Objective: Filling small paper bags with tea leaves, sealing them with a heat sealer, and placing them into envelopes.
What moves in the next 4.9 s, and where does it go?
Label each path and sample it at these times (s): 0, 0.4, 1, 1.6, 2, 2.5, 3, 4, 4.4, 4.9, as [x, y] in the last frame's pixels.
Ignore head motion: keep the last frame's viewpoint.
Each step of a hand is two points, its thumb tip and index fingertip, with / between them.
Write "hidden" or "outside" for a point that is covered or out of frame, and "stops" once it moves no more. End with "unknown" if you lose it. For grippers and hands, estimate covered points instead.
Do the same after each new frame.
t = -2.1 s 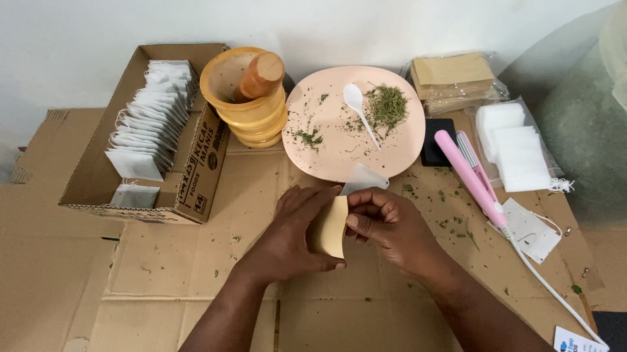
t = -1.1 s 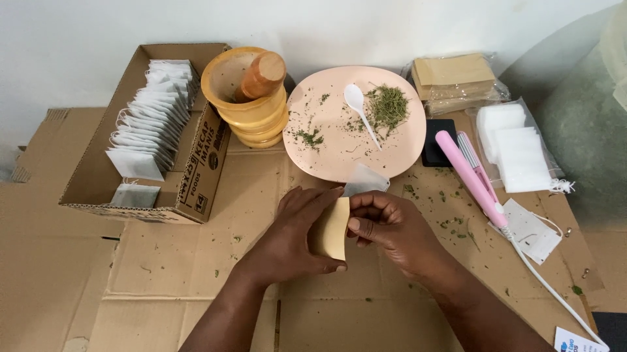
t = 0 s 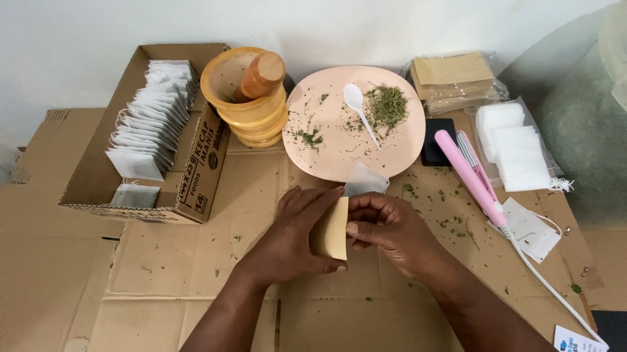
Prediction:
brown paper envelope: [330, 229] [331, 231] [331, 231] [334, 227] [339, 226] [331, 224] [330, 229] [322, 231] [317, 228] [316, 227]
left hand: [340, 272]/[342, 191] [341, 273]/[340, 192] [342, 276]/[341, 193] [338, 263]/[342, 190] [343, 260]/[346, 193] [333, 252]/[339, 189] [338, 257]/[343, 196] [320, 251]/[342, 198] [320, 247]/[340, 196] [323, 243]/[342, 212]
right hand: [346, 226]/[343, 208] [347, 227]/[343, 211] [347, 229]/[343, 212] [348, 229]/[354, 220] [348, 224]/[360, 219] [352, 225]/[327, 224] [354, 226]/[331, 221] [344, 234]/[336, 232] [339, 238]/[334, 238] [337, 244]/[333, 239]

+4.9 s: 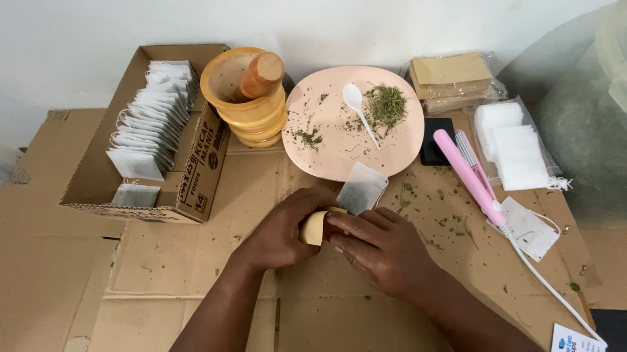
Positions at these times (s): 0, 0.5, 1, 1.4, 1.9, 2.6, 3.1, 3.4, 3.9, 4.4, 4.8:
brown paper envelope: [315, 226] [314, 227] [320, 224] [320, 225] [320, 225] [321, 224] [318, 224] [319, 226] [322, 226] [324, 223] [327, 221]
filled white tea bag: [362, 188] [362, 188] [359, 189] [360, 199] [342, 193] [360, 182] [370, 230] [356, 242] [361, 247] [362, 246] [363, 241]
left hand: [322, 241]/[340, 210] [328, 229]/[340, 213] [318, 242]/[342, 199] [320, 242]/[341, 199] [320, 244]/[340, 204] [322, 244]/[344, 200] [321, 243]/[341, 201] [321, 251]/[341, 207] [320, 255]/[339, 199] [331, 247]/[336, 191] [323, 242]/[334, 187]
right hand: [335, 242]/[332, 237] [341, 243]/[334, 235] [363, 189]/[377, 154] [376, 182]/[378, 180] [369, 207]/[362, 171] [371, 190]/[361, 178] [369, 225]/[361, 219] [377, 228]/[353, 227] [377, 237]/[356, 234] [376, 243]/[359, 239] [375, 225]/[361, 226]

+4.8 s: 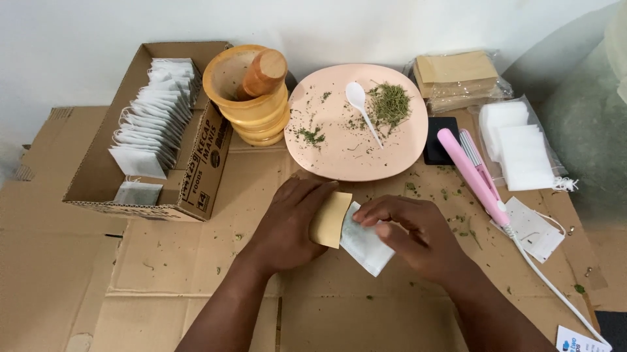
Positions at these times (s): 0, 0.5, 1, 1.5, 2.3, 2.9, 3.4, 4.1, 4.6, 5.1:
brown paper envelope: [329, 220] [332, 225] [321, 231] [315, 229] [316, 231] [316, 231] [315, 230] [325, 234] [328, 222] [326, 204]
filled white tea bag: [365, 241] [363, 244] [354, 233] [350, 227] [343, 234] [338, 233] [334, 237] [337, 251] [333, 242] [340, 235]
left hand: [325, 242]/[336, 186] [326, 247]/[342, 190] [322, 240]/[354, 208] [327, 234]/[351, 210] [326, 246]/[352, 218] [323, 250]/[350, 216] [327, 248]/[349, 214] [330, 253]/[359, 221] [331, 230]/[340, 207] [317, 206]/[307, 161]
right hand: [378, 225]/[364, 225] [369, 222]/[359, 224] [369, 230]/[360, 216] [362, 223]/[354, 208] [354, 229]/[347, 224] [352, 231]/[348, 225] [346, 242]/[342, 237] [342, 243]/[336, 235] [338, 236]/[335, 228] [345, 226]/[348, 220]

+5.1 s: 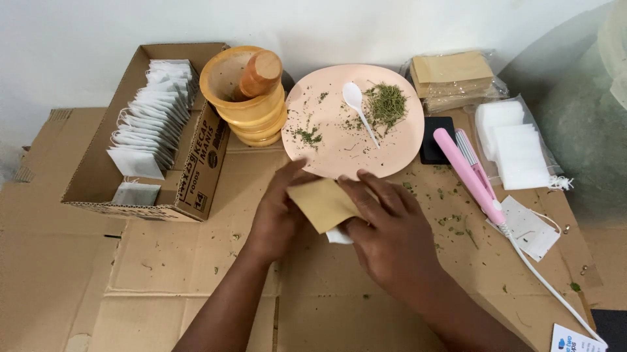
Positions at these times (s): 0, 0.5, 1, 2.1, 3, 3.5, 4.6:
brown paper envelope: [323, 203] [316, 202] [317, 213] [319, 190] [322, 182] stops
left hand: [315, 206]/[305, 161] [271, 176]/[305, 164] [278, 183]/[322, 173] [275, 167]/[312, 164] [268, 171]/[306, 160] stops
right hand: [342, 225]/[345, 219] [340, 225]/[351, 230] [343, 249]/[337, 244] [354, 227]/[340, 207] [364, 196]/[363, 182] [352, 210]/[335, 198] [359, 196]/[354, 188]

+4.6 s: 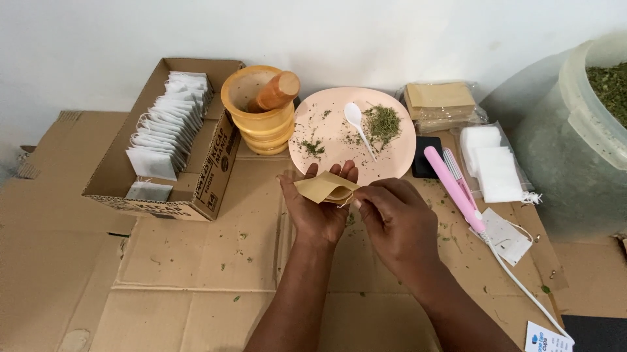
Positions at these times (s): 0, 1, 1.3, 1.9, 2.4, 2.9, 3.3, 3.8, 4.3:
brown paper envelope: [324, 188] [327, 189] [326, 188] [328, 188] [327, 188] [327, 187] [330, 188] [332, 186] [337, 187]
left hand: [278, 173]/[313, 168] [283, 171]/[317, 169] [288, 173]/[318, 168] [283, 171]/[317, 168] [281, 171]/[317, 166] [280, 170]/[314, 167] [280, 171]/[314, 166] [294, 170]/[311, 153] [315, 205]/[292, 169]
right hand: [361, 197]/[357, 189] [352, 203]/[347, 198] [353, 197]/[349, 190] [360, 223]/[347, 203] [359, 231]/[348, 200] [374, 223]/[355, 198] [371, 203]/[374, 188] [371, 172]/[357, 179] [366, 186]/[371, 165]

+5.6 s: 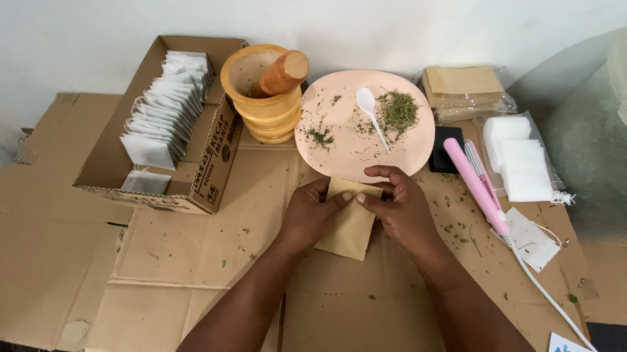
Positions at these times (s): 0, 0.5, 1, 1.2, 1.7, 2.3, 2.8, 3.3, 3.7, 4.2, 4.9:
pink heat sealer: [478, 186] [478, 186] [478, 186] [478, 186] [478, 186] [478, 186] [476, 183] [484, 175] [409, 197] [392, 207] [389, 206]
left hand: [355, 190]/[352, 189] [340, 188]/[344, 190] [336, 188]/[343, 189] [337, 186]/[344, 191] [332, 188]/[341, 190] [337, 187]/[343, 194] [335, 190]/[338, 201] [333, 190]/[338, 200] [339, 192]/[331, 209] [343, 197]/[348, 206] [343, 194]/[348, 205]
right hand: [359, 198]/[368, 172] [363, 192]/[372, 173] [367, 193]/[375, 178] [367, 192]/[375, 182] [368, 191]/[376, 183] [372, 191]/[379, 181] [470, 170]/[486, 160] [472, 179]/[485, 181] [408, 213]/[405, 192] [387, 221]/[386, 190] [390, 221]/[385, 193]

